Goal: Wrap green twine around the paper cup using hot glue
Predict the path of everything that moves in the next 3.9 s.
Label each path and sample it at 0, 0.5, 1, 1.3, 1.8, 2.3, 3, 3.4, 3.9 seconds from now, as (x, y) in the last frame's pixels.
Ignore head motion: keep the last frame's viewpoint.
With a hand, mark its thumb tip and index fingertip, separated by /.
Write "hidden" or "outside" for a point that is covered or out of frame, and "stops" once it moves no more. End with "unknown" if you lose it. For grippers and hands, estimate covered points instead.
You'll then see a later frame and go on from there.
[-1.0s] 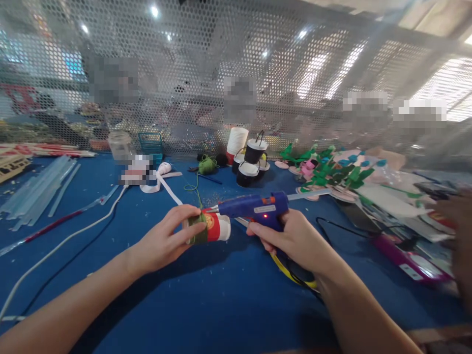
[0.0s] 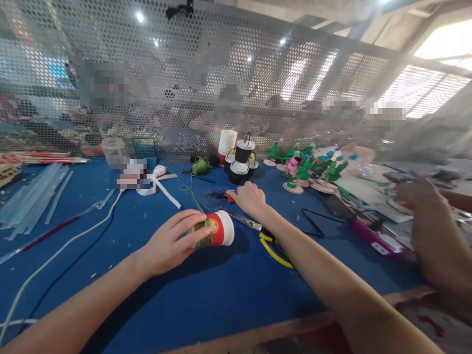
red and white paper cup wrapped in green twine: (213, 230) (223, 240) (224, 244) (227, 245) (228, 245) (228, 247) (215, 239) (219, 243) (223, 249)
green twine strand: (195, 199) (213, 210) (222, 206) (218, 210) (214, 214) (212, 217) stops
left hand: (195, 236)/(210, 231) (201, 245)/(217, 240) (211, 254)/(219, 233) (206, 250)/(220, 241) (200, 248)/(220, 247) (201, 249)/(220, 247) (214, 248)/(207, 228) (214, 257)/(213, 227) (215, 264)/(220, 232)
right hand: (225, 191)/(229, 202) (209, 208)/(212, 212) (219, 197)/(222, 205) (213, 204)/(217, 211) (207, 215)/(215, 220) (210, 218)/(215, 226) (210, 216)/(213, 223) (211, 216)/(214, 221) (207, 219)/(211, 225)

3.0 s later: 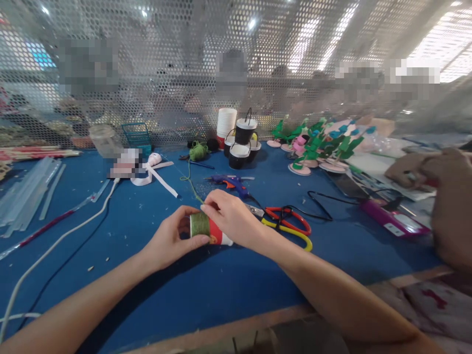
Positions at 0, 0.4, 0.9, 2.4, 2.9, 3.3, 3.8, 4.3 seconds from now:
red and white paper cup wrapped in green twine: (211, 229) (214, 233) (219, 239) (207, 223) (200, 218) stops
blue hot glue gun: (231, 183) (231, 183) (231, 183) (247, 169) (240, 201) (239, 204) (241, 206) (242, 203)
green twine strand: (202, 205) (205, 205) (204, 208) (195, 187) stops
left hand: (210, 239)/(203, 217) (210, 248)/(208, 217) (211, 255)/(215, 221) (200, 239)/(204, 213) (193, 228)/(195, 204) (195, 230)/(196, 205) (195, 229)/(197, 204) (194, 228)/(199, 206)
right hand: (205, 205)/(208, 213) (205, 205)/(209, 211) (202, 209)/(206, 214) (241, 191)/(239, 191) (233, 214)/(251, 225) (234, 218)/(249, 228) stops

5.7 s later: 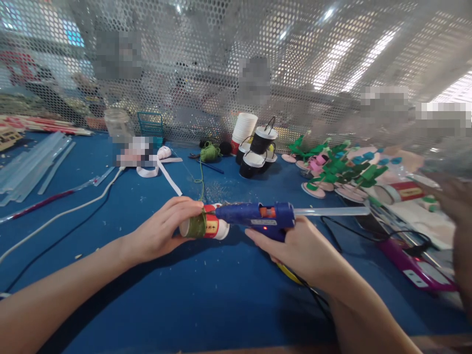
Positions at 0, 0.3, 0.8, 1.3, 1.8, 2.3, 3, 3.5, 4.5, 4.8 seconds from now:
red and white paper cup wrapped in green twine: (206, 224) (206, 224) (204, 221) (207, 225) (207, 222) (209, 227) (211, 228) (215, 234) stops
blue hot glue gun: (258, 216) (258, 216) (258, 222) (260, 216) (257, 197) (238, 182) (243, 186) stops
green twine strand: (203, 188) (203, 188) (203, 188) (203, 188) (203, 188) (203, 188) (211, 194) (216, 193) (212, 196) (207, 199)
left hand: (194, 235)/(205, 213) (196, 235)/(203, 208) (198, 235)/(196, 202) (197, 235)/(203, 207) (196, 234)/(205, 213) (196, 237)/(206, 220) (198, 239)/(207, 217) (202, 253)/(206, 218) (204, 255)/(209, 225) (200, 242)/(212, 228)
right hand: (246, 228)/(264, 244) (247, 228)/(263, 246) (247, 234)/(263, 252) (247, 228)/(258, 240) (245, 211)/(252, 217) (234, 183)/(238, 193) (208, 186)/(212, 193) (212, 183)/(217, 193) (207, 188)/(212, 199) (203, 196)/(210, 206)

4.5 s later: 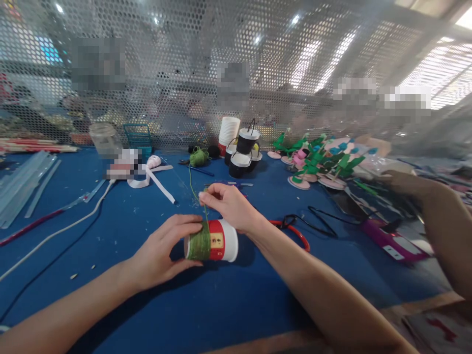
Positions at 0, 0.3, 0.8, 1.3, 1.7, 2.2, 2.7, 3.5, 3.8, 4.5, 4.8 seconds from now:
red and white paper cup wrapped in green twine: (212, 241) (211, 238) (211, 238) (203, 232) (205, 233) (212, 245) (209, 241) (206, 234) (203, 229) stops
blue hot glue gun: (229, 185) (229, 185) (229, 185) (229, 185) (229, 185) (229, 185) (229, 185) (249, 174) (243, 198) (246, 214) (247, 216)
green twine strand: (204, 201) (199, 204) (198, 207) (195, 206) (194, 207) (193, 211) (192, 196) stops
left hand: (201, 259)/(203, 229) (196, 247)/(206, 232) (190, 242)/(201, 225) (201, 237)/(196, 220) (203, 250)/(196, 218) (206, 264)/(210, 226) (203, 263)/(204, 229) (199, 254)/(200, 227) (193, 244)/(199, 224) stops
right hand: (198, 194)/(204, 203) (195, 202)/(202, 211) (197, 204)/(204, 214) (195, 206)/(203, 215) (194, 206)/(200, 213) (192, 212)/(197, 218) (234, 162)/(234, 175) (240, 191)/(243, 189) (235, 215)/(234, 216) (236, 229)/(257, 248) (238, 231)/(259, 249)

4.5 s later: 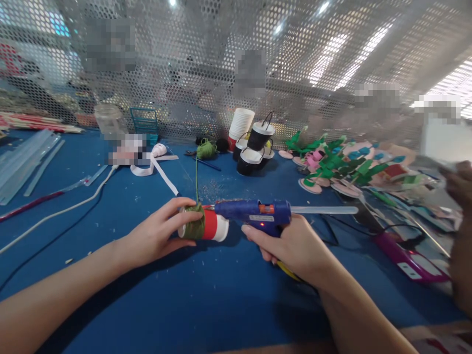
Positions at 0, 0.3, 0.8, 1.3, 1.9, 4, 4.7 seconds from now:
blue hot glue gun: (256, 213) (256, 216) (259, 218) (260, 222) (258, 228) (259, 227) (255, 170)
right hand: (242, 228)/(263, 250) (243, 231)/(265, 252) (243, 231)/(260, 250) (245, 234)/(254, 242) (249, 243)/(249, 247) (247, 240)/(258, 254) (247, 180)/(254, 190)

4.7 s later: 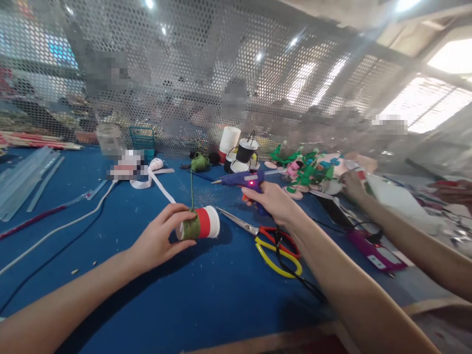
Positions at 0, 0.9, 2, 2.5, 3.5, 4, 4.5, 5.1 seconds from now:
red and white paper cup wrapped in green twine: (199, 224) (208, 238) (215, 244) (215, 245) (207, 239) (207, 238) (209, 240) (211, 248)
blue hot glue gun: (245, 181) (237, 198) (237, 198) (237, 198) (237, 198) (237, 198) (237, 198) (240, 190)
green twine strand: (192, 195) (206, 202) (207, 210) (209, 207) (205, 211) (204, 211) (205, 208) (204, 203)
left hand: (192, 236)/(196, 217) (197, 252)/(206, 233) (201, 257)/(211, 240) (199, 254)/(212, 243) (205, 246)/(199, 223) (204, 249)/(199, 223) (204, 254)/(202, 225) (205, 264)/(209, 232)
right hand: (239, 190)/(245, 199) (199, 198)/(201, 207) (200, 210)/(205, 219) (201, 204)/(206, 215) (199, 211)/(207, 220) (199, 210)/(208, 219) (199, 209)/(206, 218) (205, 198)/(208, 206)

